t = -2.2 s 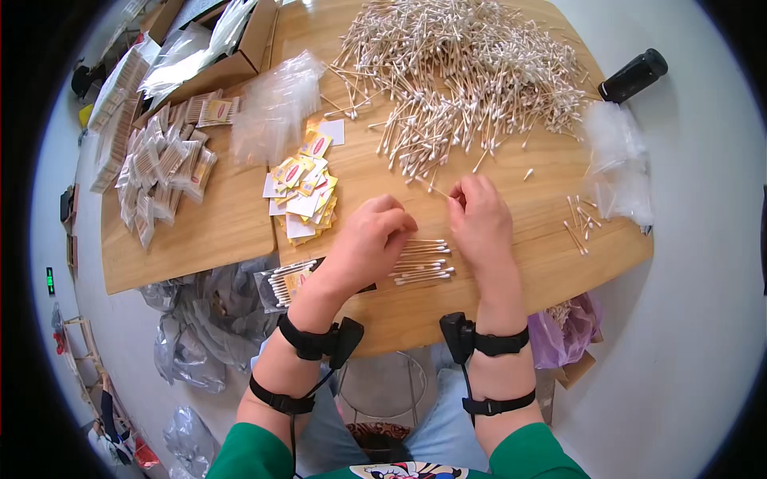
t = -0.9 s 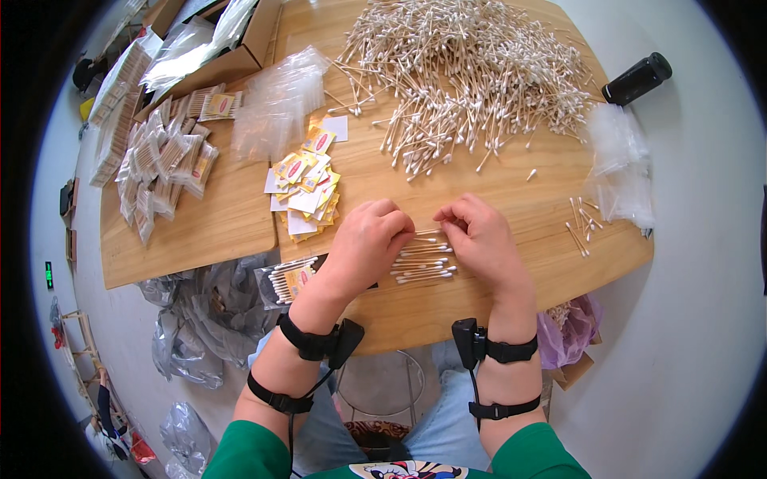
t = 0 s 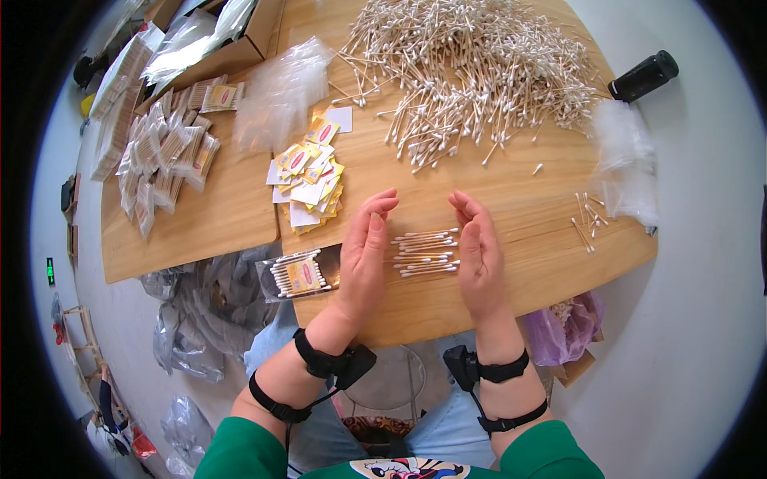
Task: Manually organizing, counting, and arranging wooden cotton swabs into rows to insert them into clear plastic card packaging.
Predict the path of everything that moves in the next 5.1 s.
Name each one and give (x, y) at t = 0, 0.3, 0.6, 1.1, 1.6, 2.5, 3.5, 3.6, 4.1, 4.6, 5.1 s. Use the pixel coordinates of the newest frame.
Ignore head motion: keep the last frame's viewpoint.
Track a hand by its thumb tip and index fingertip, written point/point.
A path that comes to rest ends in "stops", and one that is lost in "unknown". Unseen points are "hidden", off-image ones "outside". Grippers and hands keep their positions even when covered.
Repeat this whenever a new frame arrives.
row of wooden cotton swabs: (425, 253) (414, 257) (413, 258) (418, 256) (370, 263) (342, 269) (320, 270) (317, 270) hidden hidden hidden
left hand: (381, 217)/(400, 205) (376, 225)/(400, 202) (377, 231)/(401, 211) (294, 224)/(311, 225) (286, 251)/(278, 263) (294, 250)/(294, 260) (269, 238)/(285, 263) (269, 238)/(284, 262) (278, 230)/(271, 244) (383, 207)/(385, 186) (404, 211)/(405, 195)
right hand: (467, 221)/(457, 199) (447, 236)/(427, 206) (442, 247)/(455, 205) (412, 286)/(421, 230) (382, 284)/(370, 237) (347, 286)/(329, 244) (320, 309)/(332, 240) (318, 310)/(330, 242) (382, 237)/(376, 202) (435, 196)/(418, 165) (454, 202)/(446, 184)

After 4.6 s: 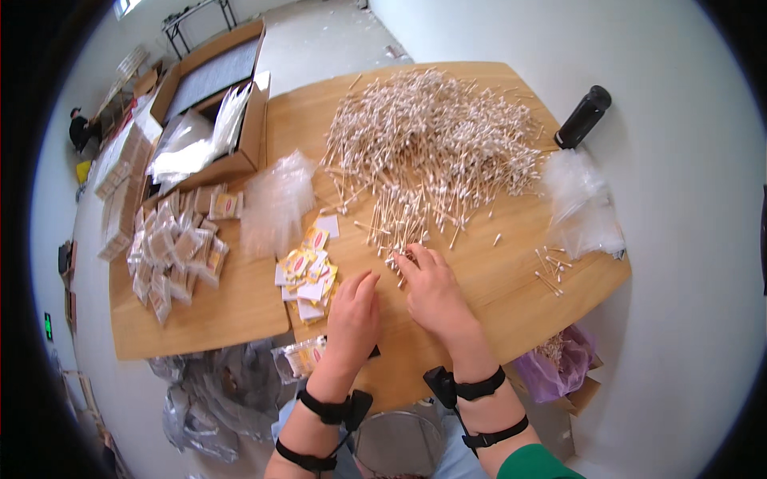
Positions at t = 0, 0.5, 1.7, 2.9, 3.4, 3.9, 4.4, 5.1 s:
row of wooden cotton swabs: hidden hidden (417, 308) (422, 323) stops
left hand: (375, 295)/(375, 277) (393, 295)/(391, 283) (405, 313)/(401, 309) (400, 303)/(399, 293) (403, 311)/(399, 309) (406, 312)/(402, 307) (383, 295)/(381, 287) (399, 309)/(395, 306)
right hand: (416, 280)/(399, 257) (432, 282)/(424, 269) (459, 284)/(464, 277) (435, 295)/(441, 290) (450, 288)/(453, 282) (438, 298)/(442, 292) (453, 301)/(458, 297) (425, 290)/(430, 286)

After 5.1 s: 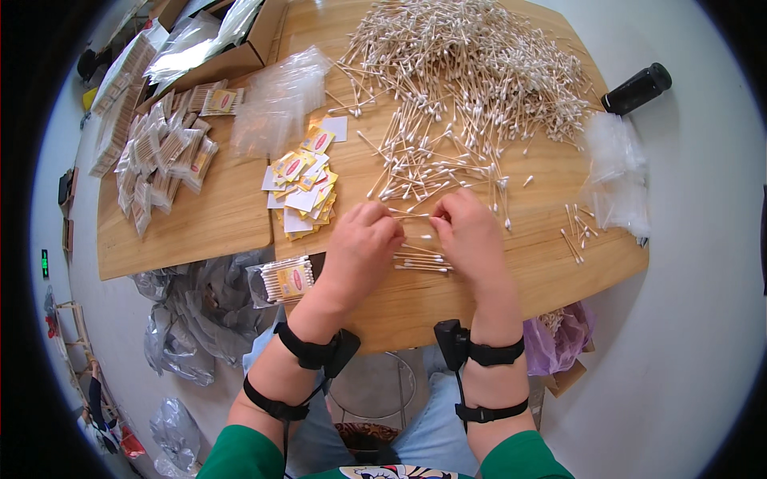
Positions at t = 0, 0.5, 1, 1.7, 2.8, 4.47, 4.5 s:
left hand: (400, 238)/(396, 233) (404, 228)/(401, 210) (414, 223)/(410, 211) (420, 218)/(416, 209) (415, 373)/(410, 371) (405, 240)/(408, 230) (405, 240)/(408, 230)
right hand: (433, 220)/(440, 217) (437, 220)/(442, 207) (449, 240)/(454, 234) (448, 218)/(455, 215) (448, 210)/(449, 190) (443, 225)/(449, 224) (443, 226)/(448, 223)

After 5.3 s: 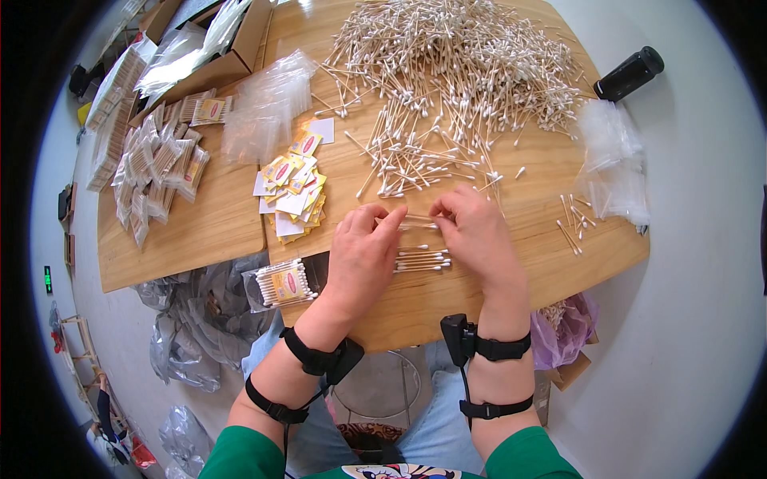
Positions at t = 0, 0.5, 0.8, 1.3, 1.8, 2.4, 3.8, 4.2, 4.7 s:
row of wooden cotton swabs: (421, 256) (421, 256) (421, 256) (427, 255) (427, 260) (420, 260) (420, 260) (420, 260) (403, 259)
left hand: (394, 234)/(400, 208) (395, 232)/(396, 213) (402, 235)/(404, 214) (411, 251)/(417, 234) (415, 254)/(419, 234) (400, 237)/(401, 218) (392, 227)/(391, 214) (382, 228)/(392, 216) (364, 230)/(387, 203)
right hand: (438, 216)/(439, 214) (429, 234)/(435, 230) (448, 218)/(455, 215) (483, 235)/(488, 226) (464, 223)/(471, 217) (439, 224)/(445, 217) (433, 229)/(440, 225) (457, 225)/(453, 211) (437, 233)/(412, 208)

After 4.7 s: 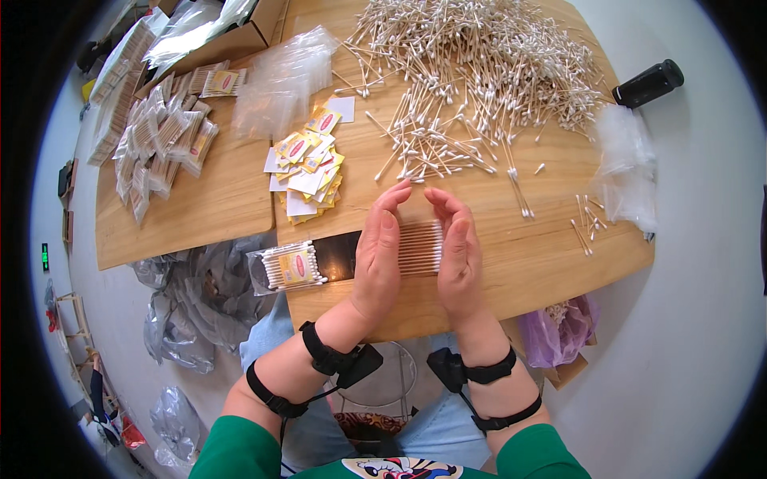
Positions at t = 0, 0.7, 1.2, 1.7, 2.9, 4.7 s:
clear plastic swab packet with yellow label: (286, 266) (286, 266) (286, 266) (286, 266) (286, 266) (302, 267)
row of wooden cotton swabs: (418, 247) (422, 248) (421, 249) (421, 250) (422, 250) (357, 255)
left hand: (382, 214)/(406, 188) (395, 217)/(419, 192) (393, 216)/(418, 193) (395, 217)/(419, 194) (400, 217)/(422, 195) (287, 243)/(283, 255)
right hand: (459, 223)/(431, 194) (457, 242)/(453, 266) (453, 244)/(448, 260) (459, 235)/(451, 249) (443, 229)/(439, 228) (366, 266)/(364, 217)

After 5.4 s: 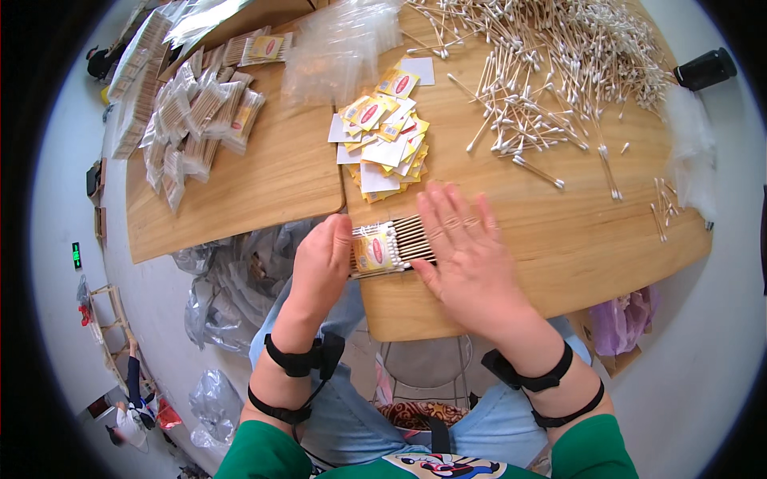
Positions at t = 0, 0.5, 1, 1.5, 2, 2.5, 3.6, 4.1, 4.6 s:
clear plastic swab packet with yellow label: (372, 249) (364, 253) (364, 252) stops
row of wooden cotton swabs: (415, 238) (409, 241) (386, 247) (373, 249) hidden hidden hidden hidden hidden
small bunch of wooden cotton swabs: (538, 171) (538, 171) (538, 171) (538, 171) (513, 190) (511, 237) (512, 223) (517, 223) (523, 225)
left hand: (346, 218)/(346, 236) (322, 206)/(336, 240) (313, 206)/(334, 240) (309, 206)/(328, 238) (412, 202)/(405, 197) (503, 252)/(508, 213) (497, 216)/(491, 210) (501, 206)/(493, 204) (523, 216)/(519, 214)
right hand: (417, 261)/(424, 199) (407, 284)/(430, 203) (388, 292)/(407, 209) (377, 290)/(393, 214) (519, 202)/(526, 192) (582, 190)/(591, 187) (526, 179)/(535, 162) (538, 192)/(544, 187) (567, 176)/(572, 163)

